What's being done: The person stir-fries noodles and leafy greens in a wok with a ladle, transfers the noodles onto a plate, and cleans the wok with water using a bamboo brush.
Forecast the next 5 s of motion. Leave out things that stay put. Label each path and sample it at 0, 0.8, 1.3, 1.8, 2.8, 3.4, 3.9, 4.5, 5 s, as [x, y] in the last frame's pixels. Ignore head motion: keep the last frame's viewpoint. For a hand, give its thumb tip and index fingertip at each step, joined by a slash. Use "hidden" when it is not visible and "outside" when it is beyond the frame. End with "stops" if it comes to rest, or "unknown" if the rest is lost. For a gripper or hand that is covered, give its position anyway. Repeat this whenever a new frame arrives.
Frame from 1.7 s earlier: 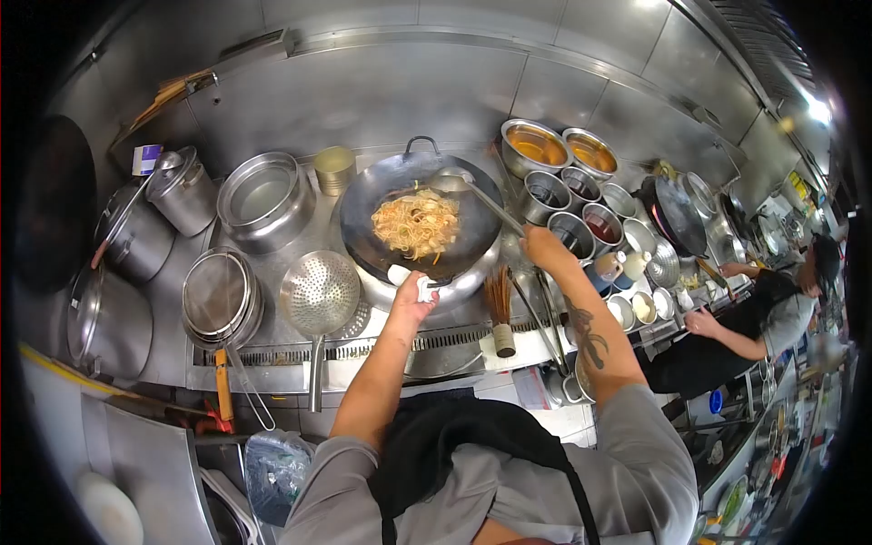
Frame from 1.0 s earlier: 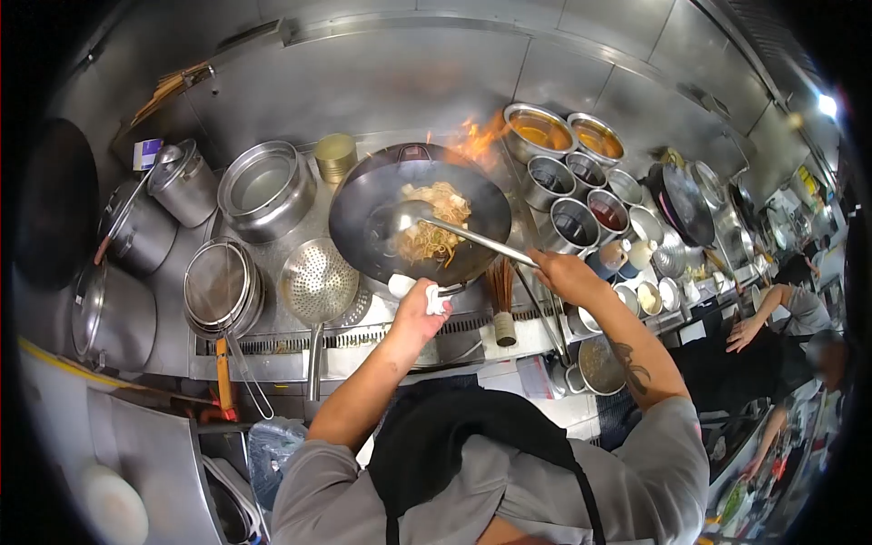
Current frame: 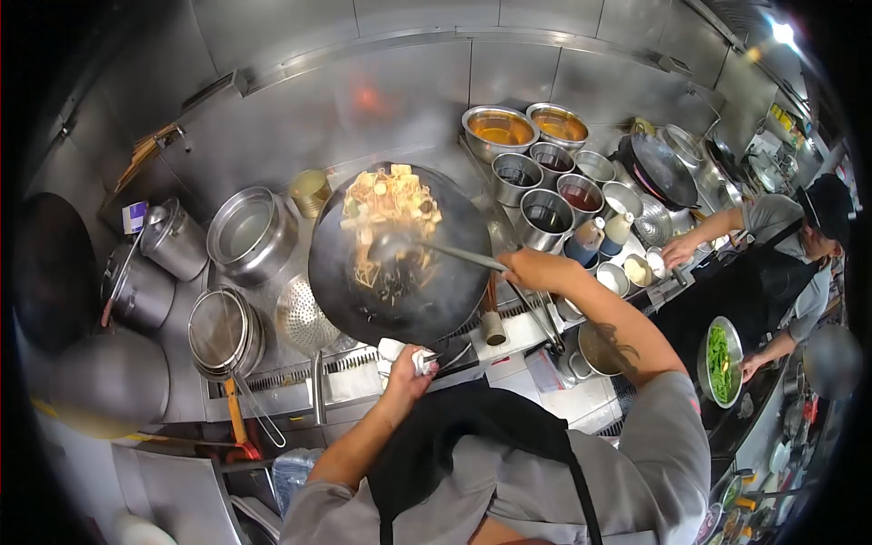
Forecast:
black wok: [399, 256] [397, 238] [397, 228] [396, 224] [401, 250] [400, 244] [391, 224] [400, 223] [400, 223]
steel ladle with wooden handle: [451, 251] [456, 268] [466, 222] [416, 215] [447, 248] [444, 241] [502, 233] [522, 295] [517, 310]
white cloth: [406, 357] [390, 308] [387, 297] [388, 287] [405, 345] [399, 332] [385, 298] [507, 392] [509, 379]
stir-fried noodles: [391, 211] [393, 242] [388, 238] [387, 231] [392, 208] [390, 212] [394, 229] [408, 229] [408, 229]
left hand: [418, 338]/[420, 342] [399, 295]/[401, 296] [394, 286]/[395, 287] [396, 274]/[397, 277] [412, 335]/[414, 337] [405, 320]/[408, 322] [380, 283]/[390, 283] [502, 399]/[501, 372] [502, 381]/[502, 373]
right hand: [506, 278]/[502, 266] [531, 289]/[521, 275] [522, 253]/[522, 241] [437, 244]/[441, 240] [506, 282]/[502, 272] [503, 276]/[504, 263] [531, 292]/[537, 277] [527, 342]/[534, 322] [559, 510]/[574, 500]

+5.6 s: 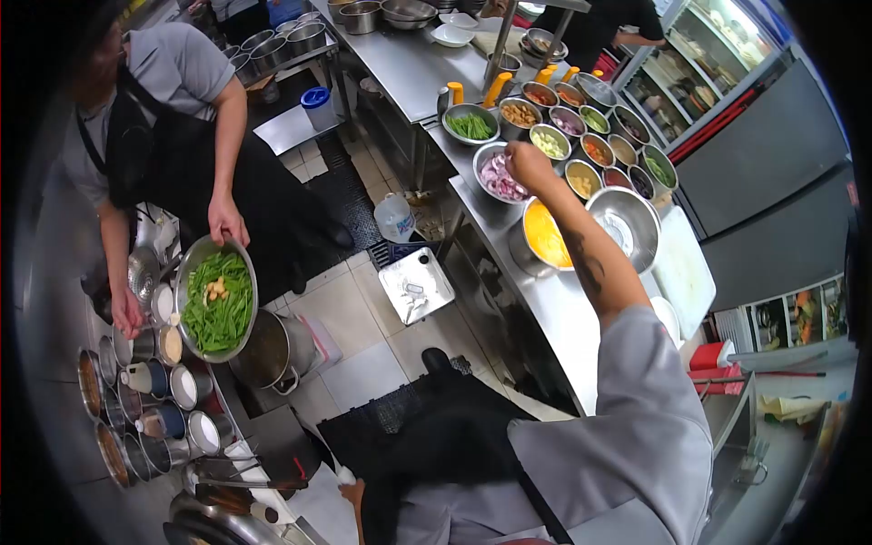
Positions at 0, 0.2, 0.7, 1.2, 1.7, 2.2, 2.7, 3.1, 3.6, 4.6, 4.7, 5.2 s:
black wok: [211, 534] [211, 534] [211, 534] [211, 534] [211, 534] [211, 534] [211, 534] [211, 534] [211, 534] outside stops
steel ladle with wooden handle: [243, 482] [243, 482] [243, 482] [243, 482] [243, 482] [243, 482] [243, 482] [243, 482] [243, 482] [243, 482] [243, 482] [224, 476]
white cloth: [346, 476] [355, 492] [356, 482] [358, 486] [360, 487] [367, 494] [365, 494] [401, 542] outside outside stops
handful of leafy greens: [474, 127] [474, 127] [474, 127] [471, 127] [479, 104] [489, 93] [427, 108] [201, 477] outside outside stops
left hand: [356, 479]/[339, 483] [366, 490]/[350, 494] [368, 482]/[355, 487] [371, 486]/[357, 491] [372, 486]/[359, 491] [379, 492]/[366, 497] [374, 497]/[361, 499] [410, 540]/[405, 544] outside outside outside outside
right hand: [511, 161]/[508, 155] [494, 120]/[493, 119] [481, 122]/[482, 124] [475, 126]/[480, 128] [479, 109]/[480, 107] [486, 95]/[485, 97] [429, 112]/[421, 113] [207, 513]/[198, 501] outside outside outside [255, 474]/[250, 467]

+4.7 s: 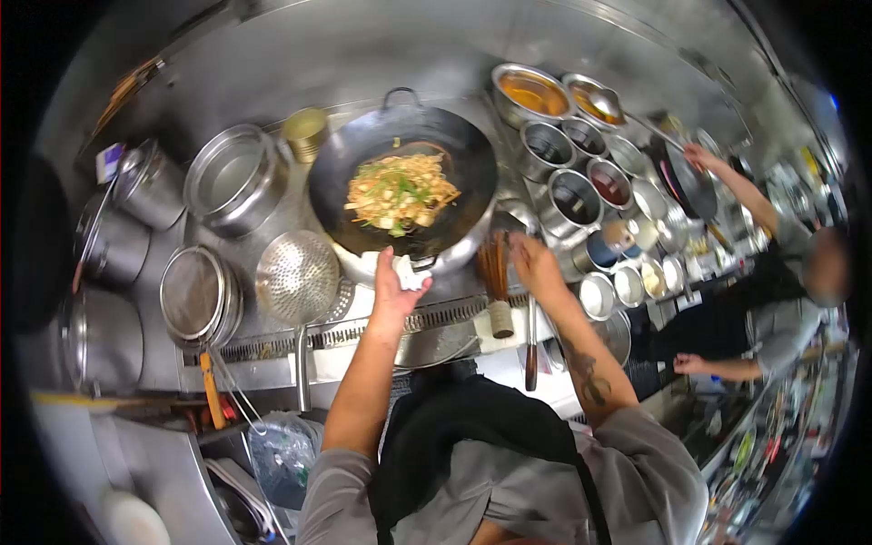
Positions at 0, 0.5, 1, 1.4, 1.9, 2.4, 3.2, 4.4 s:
steel ladle with wooden handle: [531, 300] [541, 283] [491, 185] [461, 185] [457, 226] [451, 250] [494, 216] [486, 256]
white cloth: [402, 271] [394, 265] [395, 264] [393, 265] [393, 266] [402, 288] [395, 266] [422, 294]
handful of leafy greens: [401, 188] [401, 188] [401, 188] [401, 188] [411, 229] [440, 205] hidden hidden
left hand: [388, 247]/[406, 251] [401, 253]/[406, 255] [405, 252]/[406, 251] [403, 250]/[406, 250] [405, 253]/[406, 255] [411, 269]/[416, 268] [407, 257]/[407, 257] [430, 275]/[432, 275]
right hand: [517, 251]/[513, 237] [540, 328]/[548, 325] [502, 223]/[506, 211] [474, 219]/[477, 222] [516, 273]/[514, 254] [533, 305]/[523, 273] [557, 272]/[553, 239] [573, 284]/[555, 259]

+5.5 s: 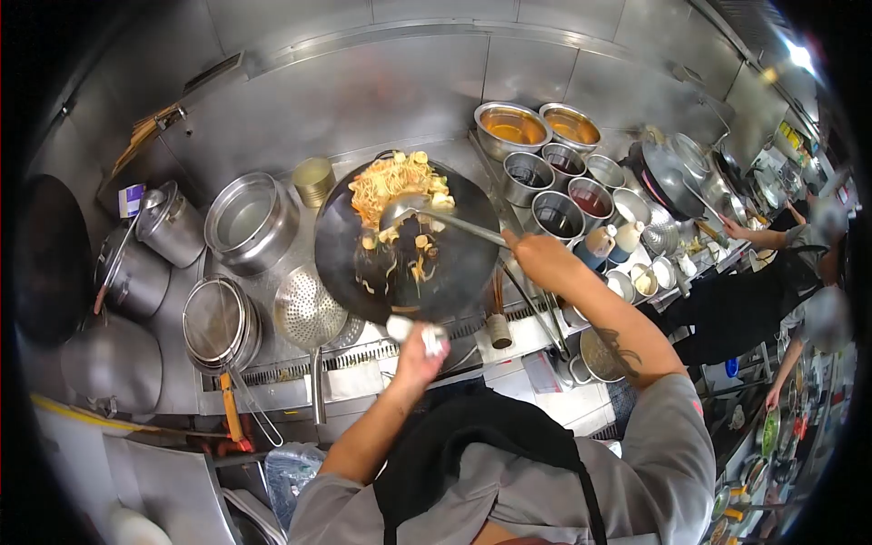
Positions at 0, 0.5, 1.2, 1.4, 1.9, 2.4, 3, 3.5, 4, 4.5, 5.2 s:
black wok: [407, 243] [395, 219] [400, 228] [404, 232] [404, 232] [401, 236] [390, 218] [386, 233] [404, 264] [402, 234] [403, 236]
steel ladle with wooden handle: [459, 223] [446, 195] [459, 264] [466, 259] [469, 258] [480, 226] [400, 225] [436, 251] [455, 241] [454, 272] [456, 265]
white cloth: [420, 335] [400, 284] [405, 294] [413, 301] [408, 301] [405, 319] [398, 284] [401, 294] [414, 366] [398, 305] [394, 310]
stir-fried noodles: [398, 189] [396, 219] [415, 231] [410, 228] [412, 231] [385, 218] [383, 229] [386, 247] [396, 203] [396, 236] [398, 236]
left hand: [421, 321]/[427, 323] [410, 271]/[410, 271] [414, 280]/[418, 278] [421, 287]/[422, 286] [415, 287]/[418, 286] [410, 308]/[412, 310] [409, 272]/[408, 273] [409, 280]/[411, 280] [424, 354]/[427, 356] [408, 290]/[410, 290] [403, 293]/[403, 296]
right hand: [524, 254]/[514, 235] [470, 222]/[473, 216] [535, 283]/[520, 266] [530, 284]/[527, 279] [544, 284]/[533, 265] [533, 284]/[529, 259] [429, 259]/[431, 254] [518, 280]/[504, 261] [511, 282]/[509, 267] [530, 302]/[516, 283] [524, 289]/[513, 267]

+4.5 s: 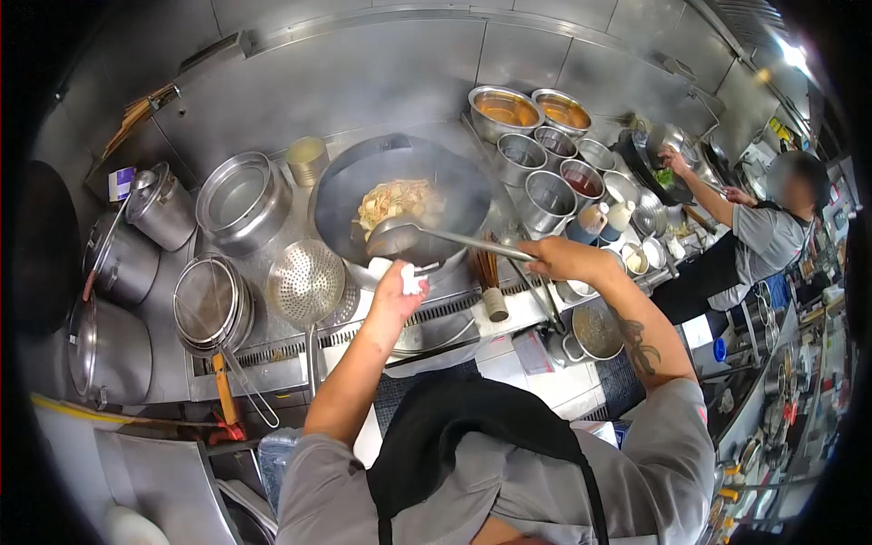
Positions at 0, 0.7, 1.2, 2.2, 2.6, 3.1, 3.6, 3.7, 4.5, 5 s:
black wok: [402, 204] [404, 205] [400, 217] [404, 233] [399, 216] [392, 212] [400, 246] [413, 255] [599, 458] outside
steel ladle with wooden handle: [456, 238] [459, 232] [452, 219] [459, 229] [480, 220] [443, 270] [452, 329] [468, 337] outside outside
white cloth: [398, 275] [394, 279] [393, 306] [394, 339] [370, 299] [366, 302] [362, 339] [369, 348] [455, 440] [567, 532]
stir-fried noodles: [398, 204] [401, 203] [398, 182] [399, 186] [392, 215] [374, 202] [392, 262] [417, 270] [602, 516] outside
left hand: [407, 260]/[410, 260] [403, 262]/[404, 264] [403, 305]/[404, 304] [402, 319]/[406, 326] [381, 289]/[381, 294] [380, 302]/[380, 300] [375, 336]/[375, 339] [383, 345]/[384, 347] [469, 449]/[467, 455] [564, 544]/[561, 544]
right hand: [532, 267]/[517, 249] [525, 254]/[514, 234] [508, 252]/[501, 235] [527, 266]/[515, 242] [524, 283]/[526, 255] [449, 296]/[447, 297] [466, 341]/[450, 343] [481, 355]/[468, 353] outside outside

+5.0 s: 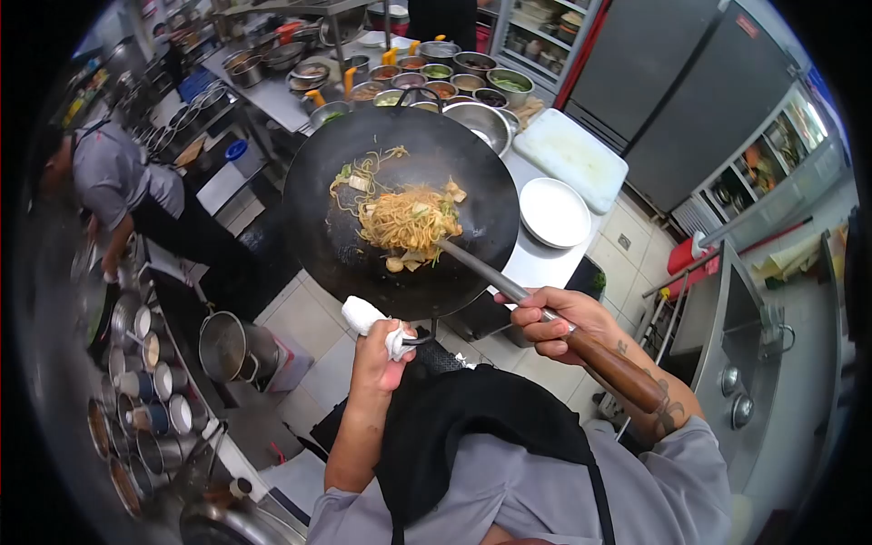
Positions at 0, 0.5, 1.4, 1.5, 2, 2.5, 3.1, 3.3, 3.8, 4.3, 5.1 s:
black wok: [401, 213] [454, 171] [487, 143] [489, 142] [493, 139] [498, 140] [501, 141] [499, 140] [496, 134] stops
steel ladle with wooden handle: [511, 289] [602, 221] [598, 246] [591, 248] [594, 245] [600, 241] [546, 167] [521, 177] [538, 181] [546, 185] [593, 191]
white cloth: [379, 327] [425, 266] [460, 230] [461, 226] [460, 217] [464, 216] [470, 220] [469, 218] [462, 209] [466, 208] [464, 201]
stir-fried noodles: [407, 221] [524, 143] [583, 192] [578, 194] [578, 202] stops
left hand: [393, 322]/[396, 321] [439, 260]/[441, 262] [474, 225]/[473, 227] [474, 222]/[474, 225] [471, 213]/[471, 215] [475, 211]/[477, 212] [483, 217]/[483, 220] [482, 216]/[482, 218] [476, 206]/[474, 208] [480, 204]/[478, 206] [479, 198]/[479, 200]
right hand: [530, 301]/[512, 300] [626, 236]/[603, 231] [604, 279]/[597, 266] [595, 287]/[594, 270] [595, 292]/[605, 269] [603, 297]/[613, 272] [548, 193]/[544, 179] [547, 226]/[545, 198] [577, 224]/[568, 204] [579, 233]/[578, 208] [630, 239]/[625, 215]

